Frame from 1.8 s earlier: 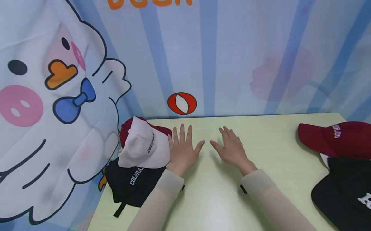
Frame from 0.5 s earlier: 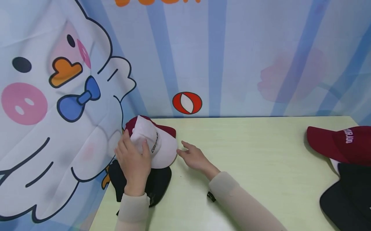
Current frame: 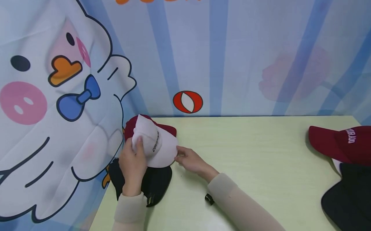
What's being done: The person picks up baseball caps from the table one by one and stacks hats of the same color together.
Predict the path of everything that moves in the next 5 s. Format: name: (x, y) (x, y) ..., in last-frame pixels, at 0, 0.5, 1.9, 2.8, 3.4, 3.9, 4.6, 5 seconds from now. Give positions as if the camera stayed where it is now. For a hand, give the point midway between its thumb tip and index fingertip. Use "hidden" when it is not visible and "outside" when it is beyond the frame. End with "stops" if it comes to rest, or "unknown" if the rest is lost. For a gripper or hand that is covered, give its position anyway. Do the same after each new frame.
white COLORADO baseball cap: (153, 143) (155, 143) (195, 149) (203, 159) (206, 157) (206, 150) (205, 145) (204, 143)
left hand: (143, 137) (148, 130) (189, 125) (191, 128) (190, 124) (192, 120) (186, 127) (187, 131)
right hand: (175, 148) (175, 149) (200, 122) (211, 131) (212, 127) (214, 122) (213, 119) (217, 119)

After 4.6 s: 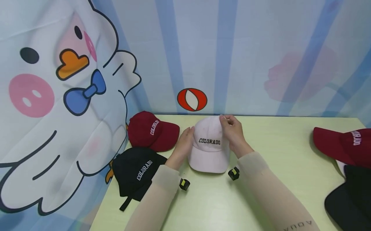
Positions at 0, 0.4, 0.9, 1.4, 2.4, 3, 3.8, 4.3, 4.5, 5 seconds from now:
white COLORADO baseball cap: (209, 144) (208, 141) (211, 140) (209, 137) (215, 131) stops
black COLORADO baseball cap: (136, 171) (136, 171) (136, 171) (136, 171) (136, 171) (136, 171) (144, 174) (145, 174) (145, 175) (154, 172)
left hand: (190, 125) (191, 130) (194, 133) (191, 131) (182, 133) (150, 142) (123, 157) (127, 156) (128, 156) (138, 152)
right hand: (217, 118) (221, 117) (221, 131) unknown

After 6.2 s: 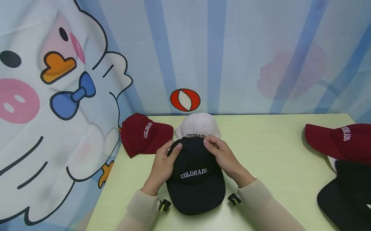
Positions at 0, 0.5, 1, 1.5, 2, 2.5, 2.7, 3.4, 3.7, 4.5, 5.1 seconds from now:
black COLORADO baseball cap: (195, 175) (203, 173) (222, 166) (235, 157) (249, 151) (251, 147) (250, 146) (251, 146) (250, 143) (240, 141) (239, 142)
left hand: (182, 145) (186, 142) (200, 135) (211, 128) (222, 127) (228, 128) (227, 129) (226, 132) (224, 129) (216, 130) (211, 134)
right hand: (202, 142) (210, 143) (230, 137) (247, 132) (262, 126) (261, 123) (260, 123) (262, 130) (261, 130) (252, 128) (253, 127)

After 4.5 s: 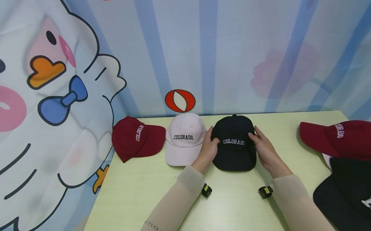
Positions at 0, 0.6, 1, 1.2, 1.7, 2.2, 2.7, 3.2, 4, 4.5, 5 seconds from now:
dark red COLORADO baseball cap: (137, 138) (137, 138) (137, 138) (137, 138) (137, 138) (137, 138) (134, 138) (134, 139) (131, 127) (166, 137) (198, 152)
left hand: (212, 131) (207, 134) (190, 139) (182, 140) (151, 140) (121, 145) (119, 142) (123, 132) (120, 119) (148, 120) (183, 129)
right hand: (248, 127) (248, 127) (236, 129) (224, 134) (191, 139) (163, 142) (160, 141) (160, 140) (172, 134) (192, 119) (207, 116)

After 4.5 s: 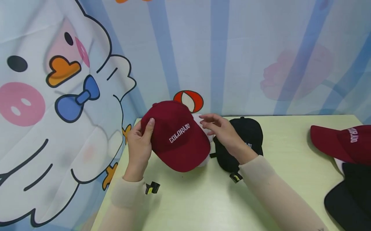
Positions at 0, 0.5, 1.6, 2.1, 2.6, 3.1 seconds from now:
dark red COLORADO baseball cap: (176, 135) (206, 151) (253, 168) (276, 163) (296, 157) (303, 150)
left hand: (157, 119) (191, 129) (231, 135) (245, 128) (264, 137) (272, 137)
right hand: (200, 119) (215, 117) (268, 133) (298, 130) (319, 124) (320, 117)

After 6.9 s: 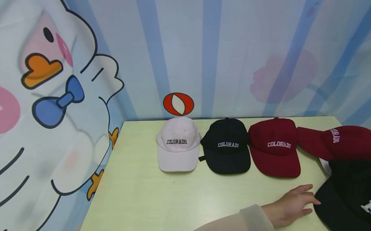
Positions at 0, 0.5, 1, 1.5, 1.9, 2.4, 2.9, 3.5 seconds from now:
black baseball cap with letter R: (348, 196) (330, 183) (322, 177) (271, 163) (254, 161) (239, 156) (232, 148) (231, 148)
left hand: (307, 188) (298, 180) (274, 163) (247, 127) (234, 132) (215, 123) (211, 119) (211, 122)

